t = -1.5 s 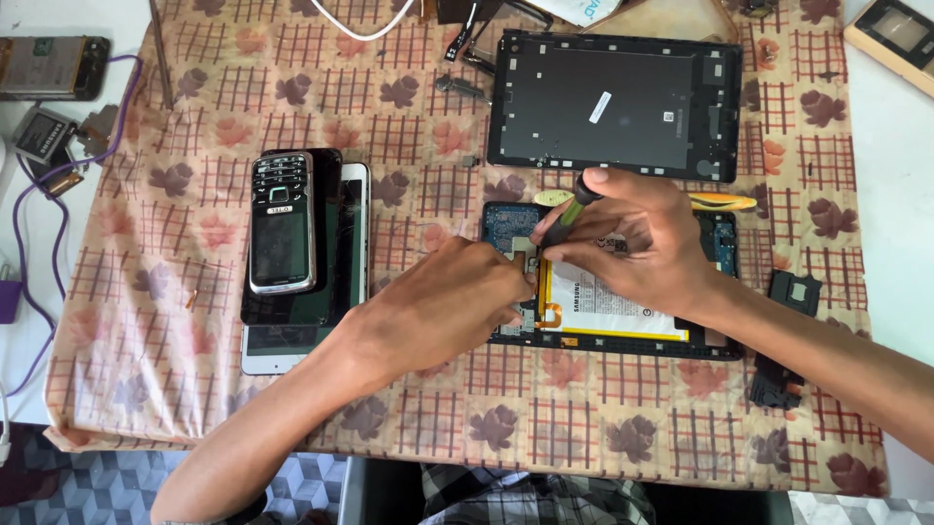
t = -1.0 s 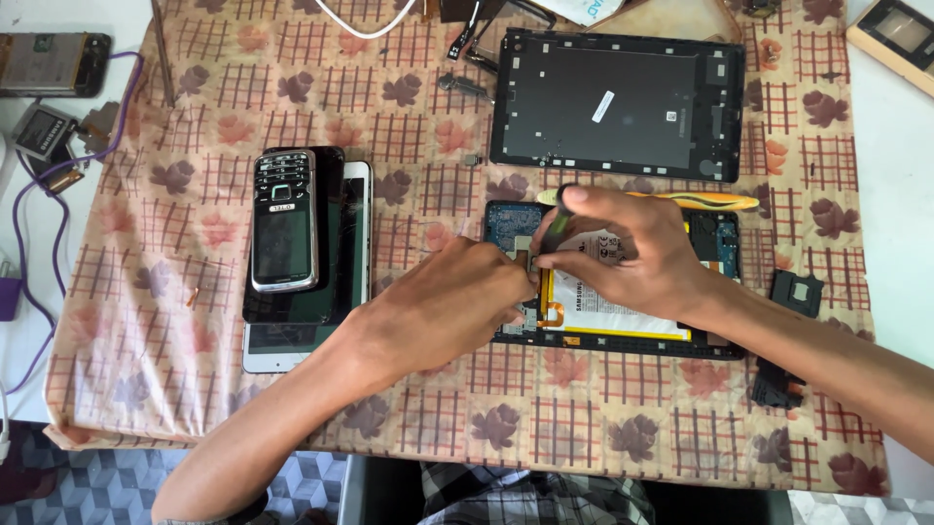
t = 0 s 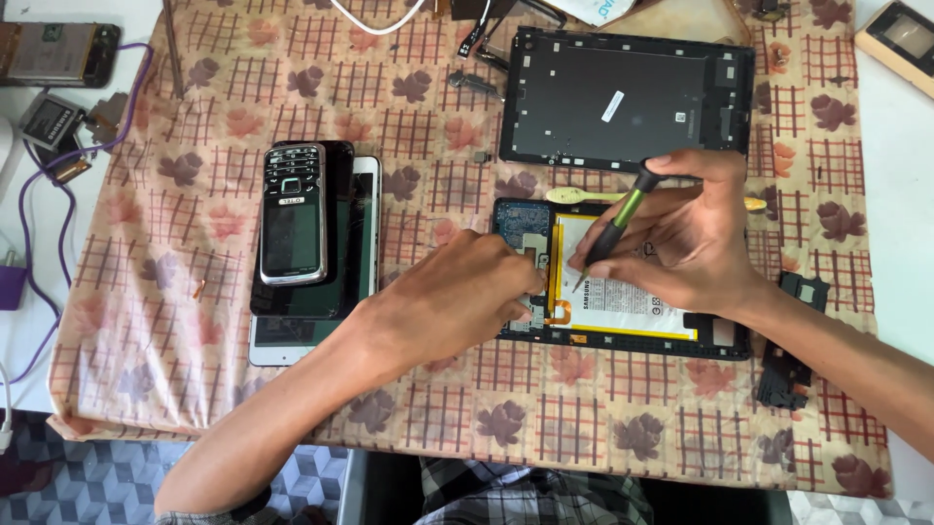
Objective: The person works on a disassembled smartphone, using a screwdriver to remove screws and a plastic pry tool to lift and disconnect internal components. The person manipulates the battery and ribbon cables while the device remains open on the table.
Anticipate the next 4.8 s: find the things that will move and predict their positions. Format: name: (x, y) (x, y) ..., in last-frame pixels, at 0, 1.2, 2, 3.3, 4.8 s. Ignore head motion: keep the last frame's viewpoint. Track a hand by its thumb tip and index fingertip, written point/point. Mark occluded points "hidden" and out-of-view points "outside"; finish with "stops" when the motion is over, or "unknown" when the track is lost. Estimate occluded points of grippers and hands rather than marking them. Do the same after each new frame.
green and black precision screwdriver: (616, 226) (640, 197) (664, 179) (676, 173) (707, 155)
left hand: (520, 311)/(519, 300) (552, 295)/(555, 261) (569, 277)/(566, 256) (563, 261)/(568, 249) (547, 304)/(562, 269)
right hand: (601, 256)/(654, 166) (614, 230)/(698, 127) (622, 224)/(731, 116) (629, 215)/(745, 104) (658, 193)/(805, 75)

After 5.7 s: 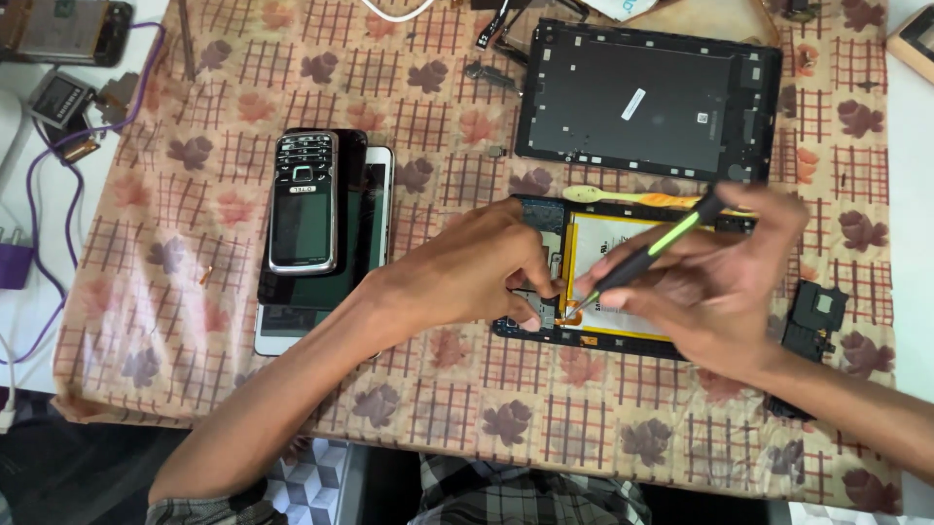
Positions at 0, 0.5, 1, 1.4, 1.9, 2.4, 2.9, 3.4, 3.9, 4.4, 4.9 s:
green and black precision screwdriver: (645, 258) (599, 301) (591, 302) (574, 321) (576, 327) (578, 334) (565, 328) (581, 325) (562, 327) stops
left hand: (523, 333)/(540, 301) (523, 337)/(534, 301) (529, 338)/(532, 303) (526, 337)/(537, 301) (522, 336)/(538, 299) (528, 333)/(536, 299) (530, 333)/(536, 297) (528, 327)/(538, 298) (530, 330)/(536, 295) (523, 330)/(541, 298) (528, 317)/(526, 289)
right hand: (616, 281)/(714, 180) (590, 326)/(642, 265) (584, 331)/(617, 266) (564, 343)/(593, 302) (556, 348)/(586, 316) (552, 366)/(597, 328) (568, 339)/(567, 329) (559, 352)/(569, 342) (562, 341)/(564, 332) (543, 377)/(569, 345) (565, 349)/(576, 352)

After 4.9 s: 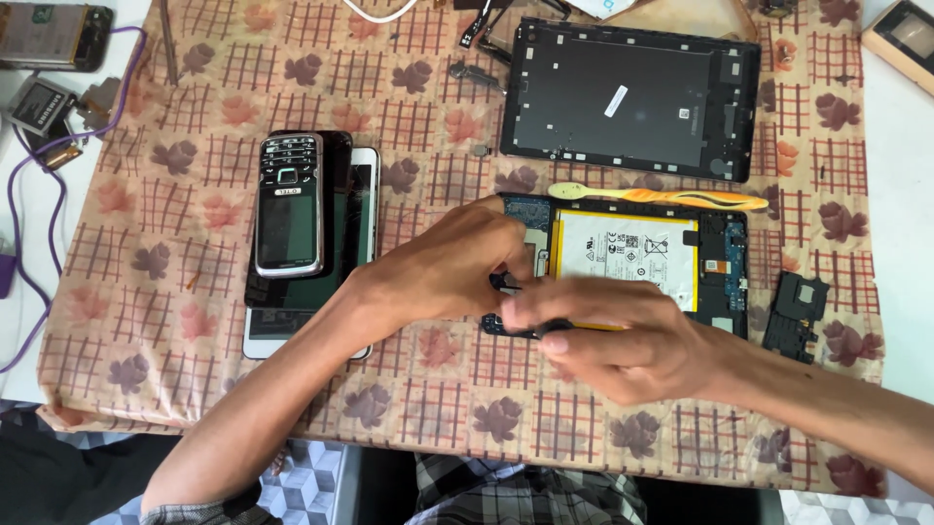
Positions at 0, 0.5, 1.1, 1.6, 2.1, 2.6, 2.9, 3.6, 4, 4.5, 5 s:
green and black precision screwdriver: (547, 328) (542, 334) (547, 327) (546, 347) (553, 324) (547, 325) (546, 320) (542, 331) (547, 321) (544, 331) (550, 325)
left hand: (516, 315)/(514, 288) (511, 330)/(522, 294) (511, 324)/(512, 288) (512, 326)/(529, 292) (513, 327)/(530, 293) (512, 326)/(529, 290) (509, 324)/(528, 289) (511, 325)/(512, 291) (506, 324)/(523, 291) (506, 332)/(525, 299) (507, 333)/(520, 301)
right hand: (552, 346)/(562, 347) (538, 349)/(539, 350) (553, 343)/(552, 341) (544, 360)/(533, 358) (537, 367)/(557, 312) (550, 338)/(569, 323) (562, 328)/(565, 310) (551, 349)/(570, 341) (555, 348)/(580, 312) (548, 348)/(545, 337) (543, 349)/(573, 326)

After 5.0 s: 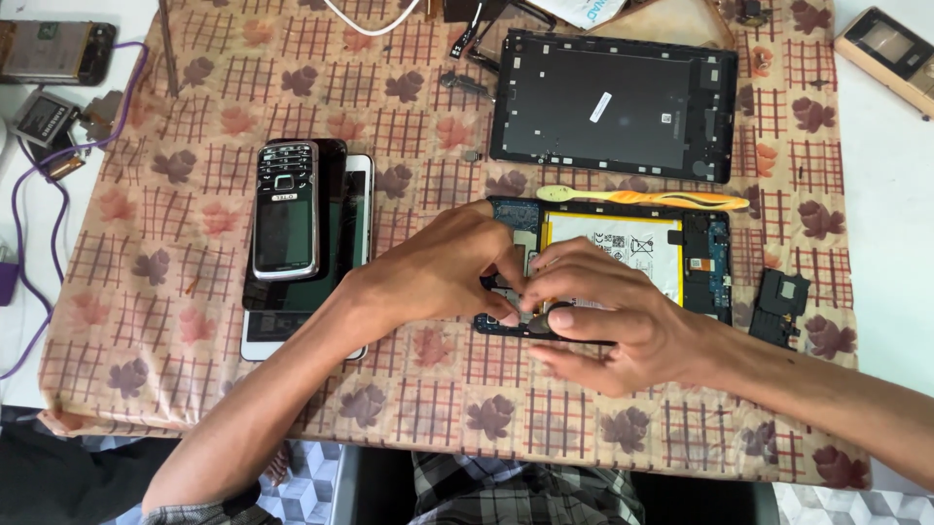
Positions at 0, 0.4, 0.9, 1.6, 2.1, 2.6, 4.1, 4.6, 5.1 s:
green and black precision screwdriver: (544, 321) (540, 317) (554, 307) (559, 289) (670, 168) (708, 94) (626, 67) (638, 61) (631, 66)
left hand: (503, 332)/(515, 300) (506, 330)/(511, 297) (509, 328)/(521, 293) (521, 312)/(534, 293) (512, 291)/(485, 293) (490, 320)/(491, 300) (477, 333)/(459, 300) (510, 245)/(489, 233) (539, 170)/(539, 114)
right hand: (539, 347)/(566, 319) (542, 349)/(563, 312) (530, 343)/(558, 286) (552, 326)/(569, 254) (634, 197)/(765, 58) (670, 133)/(789, 17) (599, 90)/(662, 10) (609, 86)/outside (604, 91)/(675, 2)

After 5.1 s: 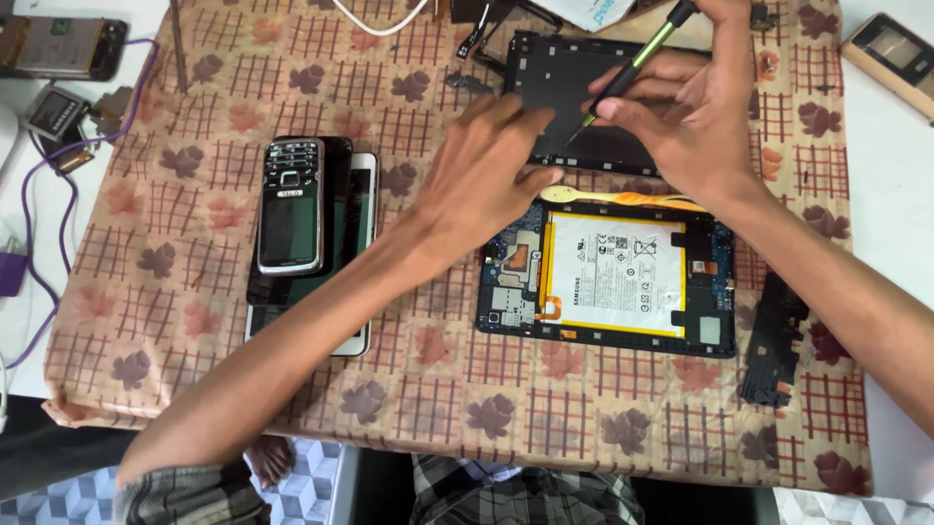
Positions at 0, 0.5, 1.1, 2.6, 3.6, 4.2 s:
green and black precision screwdriver: (630, 71) (645, 58) (628, 84) (663, 44) (660, 54) (660, 54)
left hand: (540, 174)/(540, 119) (550, 146)/(544, 138) (538, 130)/(548, 121) (564, 148)/(565, 129) (559, 147)/(560, 139) (558, 147)/(559, 138)
right hand: (605, 96)/(673, 9) (622, 86)/outside (601, 112)/(658, 20) (634, 74)/outside (629, 80)/outside (629, 87)/outside

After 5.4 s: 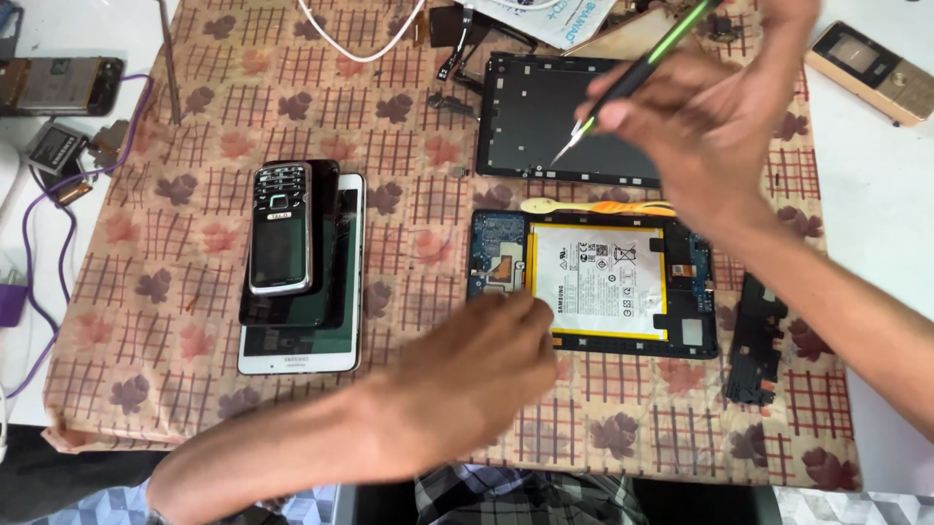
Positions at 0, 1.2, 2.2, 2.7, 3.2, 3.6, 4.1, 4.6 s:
green and black precision screwdriver: (642, 70) (560, 220) (540, 260) (611, 171) (652, 138) (651, 136) (668, 131) (672, 132)
left hand: (485, 363)/(520, 356) (503, 397)/(536, 319) (499, 402)/(537, 324) (517, 305)/(536, 293) (557, 232)/(547, 223) (553, 226)/(551, 228) (552, 232)/(553, 223) (548, 220)/(553, 201)
right hand: (613, 100)/outside (553, 249)/(586, 171) (535, 291)/(543, 245) (582, 193)/(672, 103) (607, 177)/(740, 65) (604, 176)/(742, 58) (616, 170)/(766, 48) (615, 173)/(777, 41)

